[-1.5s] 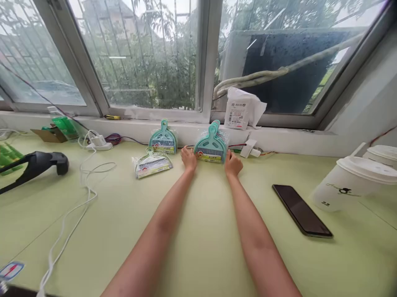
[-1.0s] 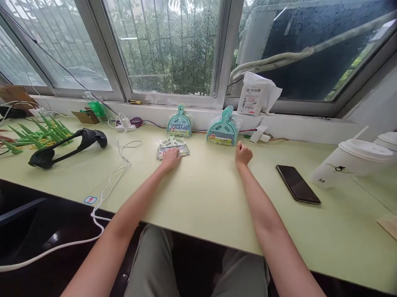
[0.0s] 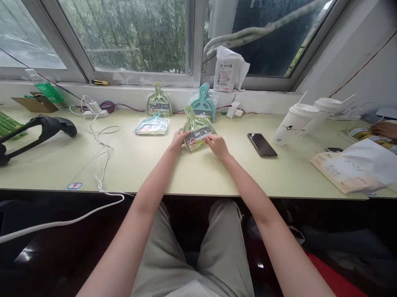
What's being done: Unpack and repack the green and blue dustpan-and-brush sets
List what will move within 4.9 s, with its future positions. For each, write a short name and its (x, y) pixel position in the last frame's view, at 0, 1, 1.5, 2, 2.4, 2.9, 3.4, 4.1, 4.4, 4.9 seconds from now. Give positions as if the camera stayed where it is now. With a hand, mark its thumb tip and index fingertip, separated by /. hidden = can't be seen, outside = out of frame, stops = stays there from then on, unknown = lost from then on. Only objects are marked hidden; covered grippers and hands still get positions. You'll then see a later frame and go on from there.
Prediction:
green dustpan: (198, 130) (214, 128) (203, 131) (197, 133) (202, 140) (188, 133) (193, 141) (217, 153) stops
green hand brush: (198, 132) (213, 127) (202, 129) (197, 136) (209, 137) (221, 145) (223, 148) (219, 154) stops
colorful paper label: (199, 142) (218, 134) (206, 137) (246, 139) stops
clear plastic bag: (198, 133) (140, 118) (139, 138) stops
left hand: (192, 131)/(189, 129) (146, 130)/(137, 125) (190, 127)/(195, 130) (185, 127)/(189, 130) (203, 131)/(205, 127) (176, 133)/(176, 132) (179, 137)/(179, 137) (204, 147)/(203, 149) (198, 146)/(203, 140) (197, 145)/(203, 147)
right hand: (205, 138)/(205, 142) (219, 134)/(223, 132) (209, 135)/(211, 135) (224, 127)/(218, 136) (210, 129)/(212, 131) (223, 131)/(225, 134) (221, 140)/(229, 141) (210, 144)/(212, 143) (209, 148)/(211, 146) (208, 147)/(210, 146)

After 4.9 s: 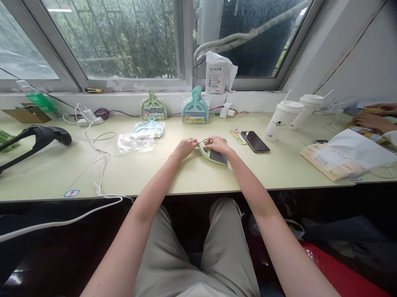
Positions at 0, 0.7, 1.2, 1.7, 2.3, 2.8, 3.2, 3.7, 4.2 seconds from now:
green dustpan: (212, 152) (205, 143) (183, 130) (181, 131) (194, 132) (196, 131) (203, 131) (201, 133) (202, 139)
green hand brush: (214, 153) (207, 145) (185, 132) (182, 133) (193, 132) (196, 131) (203, 131) (201, 133) (202, 139)
colorful paper label: (238, 137) (238, 137) (210, 140) (206, 145) (196, 137) (201, 136) (207, 136) (205, 136) (207, 140)
clear plastic bag: (135, 144) (135, 144) (135, 144) (135, 144) (135, 144) (135, 144) (133, 143) (164, 132) (167, 134)
left hand: (193, 146)/(198, 147) (203, 141)/(203, 137) (177, 129)/(176, 129) (174, 130)/(176, 130) (194, 134)/(193, 131) (196, 138)/(192, 130) (158, 138)/(156, 132) (173, 139)/(177, 139) (171, 143)/(175, 141)
right hand: (204, 147)/(206, 146) (211, 129)/(210, 131) (211, 141)/(210, 139) (205, 145)/(204, 141) (194, 142)/(195, 132) (203, 135)/(203, 134) (209, 136)/(209, 134) (206, 136)/(207, 133) (211, 140)/(211, 137)

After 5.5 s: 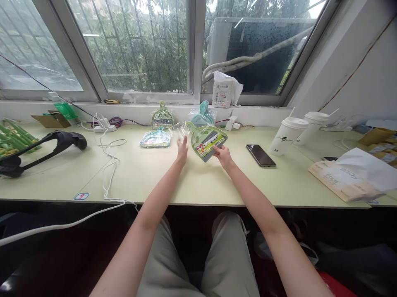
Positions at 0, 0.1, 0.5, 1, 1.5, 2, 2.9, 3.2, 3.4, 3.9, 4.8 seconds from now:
green dustpan: (207, 140) (206, 140) (210, 135) (210, 134) (200, 140) (198, 141) (209, 133) (211, 134) (211, 134) (214, 134) (211, 136)
green hand brush: (207, 140) (206, 140) (210, 135) (210, 134) (201, 141) (199, 141) (209, 134) (211, 135) (211, 135) (214, 135) (211, 137)
clear plastic bag: (188, 128) (190, 127) (196, 124) (196, 122) (192, 128) (191, 125) (202, 122) (204, 122) (206, 123) (208, 126) (209, 133)
left hand: (188, 136)/(184, 134) (192, 137)/(193, 137) (204, 143)/(207, 142) (176, 132)/(192, 130) (177, 134)/(193, 133) (189, 134)/(201, 132) (201, 141)/(198, 139) (204, 143)/(201, 143) (203, 142)/(199, 142) (207, 142)/(205, 140) (205, 144)/(202, 138)
right hand: (211, 145)/(213, 145) (211, 145)/(212, 145) (215, 141)/(217, 140) (216, 141)/(218, 140) (210, 146)/(210, 138) (208, 145)/(207, 140) (213, 141)/(216, 138) (215, 141)/(218, 139) (214, 141)/(218, 138) (217, 140)/(220, 138) (218, 141)/(218, 141)

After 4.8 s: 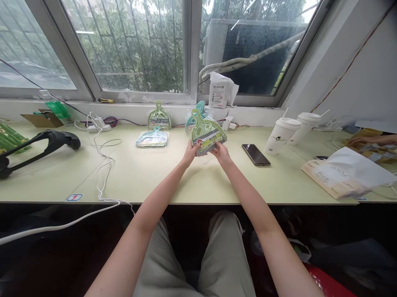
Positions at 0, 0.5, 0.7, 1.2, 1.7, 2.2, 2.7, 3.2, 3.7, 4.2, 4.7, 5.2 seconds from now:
green dustpan: (207, 135) (196, 138) (199, 144) (205, 142) (201, 133) (196, 121) stops
green hand brush: (207, 136) (196, 139) (199, 145) (205, 143) (201, 135) (196, 122) stops
colorful paper label: (210, 142) (198, 143) (202, 149) (205, 149) (200, 141) (196, 129) stops
clear plastic bag: (205, 132) (195, 139) (198, 145) (205, 143) (201, 134) (196, 122) stops
blue dustpan: (152, 138) (152, 138) (152, 138) (152, 138) (152, 138) (152, 138) (152, 138) (152, 145) (185, 155) (189, 140) (199, 143) (197, 149)
blue hand brush: (152, 139) (152, 139) (152, 139) (152, 139) (152, 139) (152, 139) (152, 139) (152, 146) (185, 156) (188, 141) (199, 144) (198, 150)
colorful paper label: (151, 143) (151, 143) (151, 143) (151, 143) (151, 143) (151, 143) (151, 143) (155, 152) (189, 162) (197, 144) (204, 149) (204, 152)
clear plastic bag: (152, 139) (152, 139) (152, 139) (152, 139) (152, 139) (152, 139) (152, 139) (152, 146) (186, 156) (189, 142) (196, 143) (180, 138)
left hand: (201, 143)/(198, 138) (188, 144)/(189, 142) (193, 150)/(195, 149) (199, 148)/(196, 140) (191, 140)/(189, 143) (186, 129)/(183, 125) (185, 130)/(177, 124) (156, 154)/(157, 150) (179, 154)/(162, 141) (181, 142)/(182, 140) (186, 142)/(191, 147) (176, 137)/(174, 136)
right hand: (214, 140)/(214, 141) (215, 145)/(211, 144) (215, 144)/(214, 145) (215, 148)/(217, 143) (211, 139)/(215, 138) (205, 130)/(210, 121) (203, 130)/(207, 121) (195, 147)/(192, 146) (200, 151)/(199, 148) (204, 144)/(203, 144) (204, 147)/(210, 146) (202, 151)/(206, 148)

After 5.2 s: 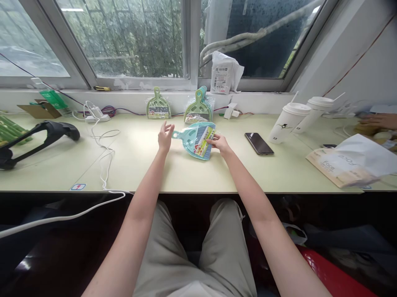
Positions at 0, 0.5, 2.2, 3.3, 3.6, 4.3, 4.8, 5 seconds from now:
blue dustpan: (197, 139) (207, 135) (190, 142) (209, 153) (207, 154) (207, 151) (193, 136) (189, 135)
blue hand brush: (198, 140) (207, 136) hidden (208, 157) (207, 158) (205, 154) (194, 139) (189, 137)
colorful paper label: (204, 142) (211, 139) (242, 145) (242, 145) (242, 145) (242, 145) (243, 146) (217, 143)
clear plastic bag: (180, 128) (154, 135) (143, 141) stops
left hand: (175, 127)/(173, 125) (149, 134)/(138, 130) (180, 134)/(180, 139) (194, 146)/(193, 152) (187, 147)/(193, 144) (194, 142)/(191, 133) (188, 138)/(188, 136) (179, 134)/(182, 133)
right hand: (203, 141)/(206, 138) (212, 139)/(216, 136) unknown

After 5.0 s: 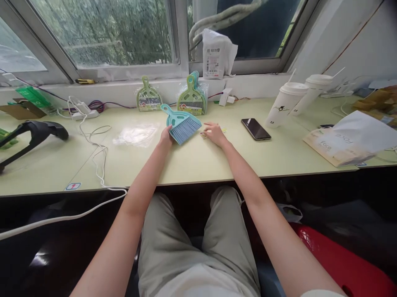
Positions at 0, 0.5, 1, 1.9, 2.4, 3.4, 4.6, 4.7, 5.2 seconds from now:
blue dustpan: (182, 125) (186, 128) (191, 124) (194, 121) (192, 130) (187, 137) (193, 117) stops
blue hand brush: (184, 128) (188, 130) (190, 124) (194, 122) (192, 130) (187, 137) (193, 118) stops
colorful paper label: (212, 132) (209, 119) (195, 130) (198, 126) (196, 132) (193, 137) (197, 124) stops
clear plastic bag: (136, 134) (136, 134) (136, 134) (136, 134) (158, 137) (158, 125) (176, 102) stops
left hand: (173, 125)/(175, 124) (179, 127)/(179, 127) (187, 132)/(182, 127) (168, 123)/(165, 119) (165, 132)/(162, 131) (171, 128)/(174, 127) (184, 121)/(186, 119) (183, 120)/(185, 117) (181, 122)/(181, 121)
right hand: (204, 132)/(203, 131) (206, 119)/(205, 115) (188, 132)/(192, 119) (201, 125)/(203, 123) (200, 130)/(201, 127) (194, 135)/(195, 131) (200, 124)/(202, 120) stops

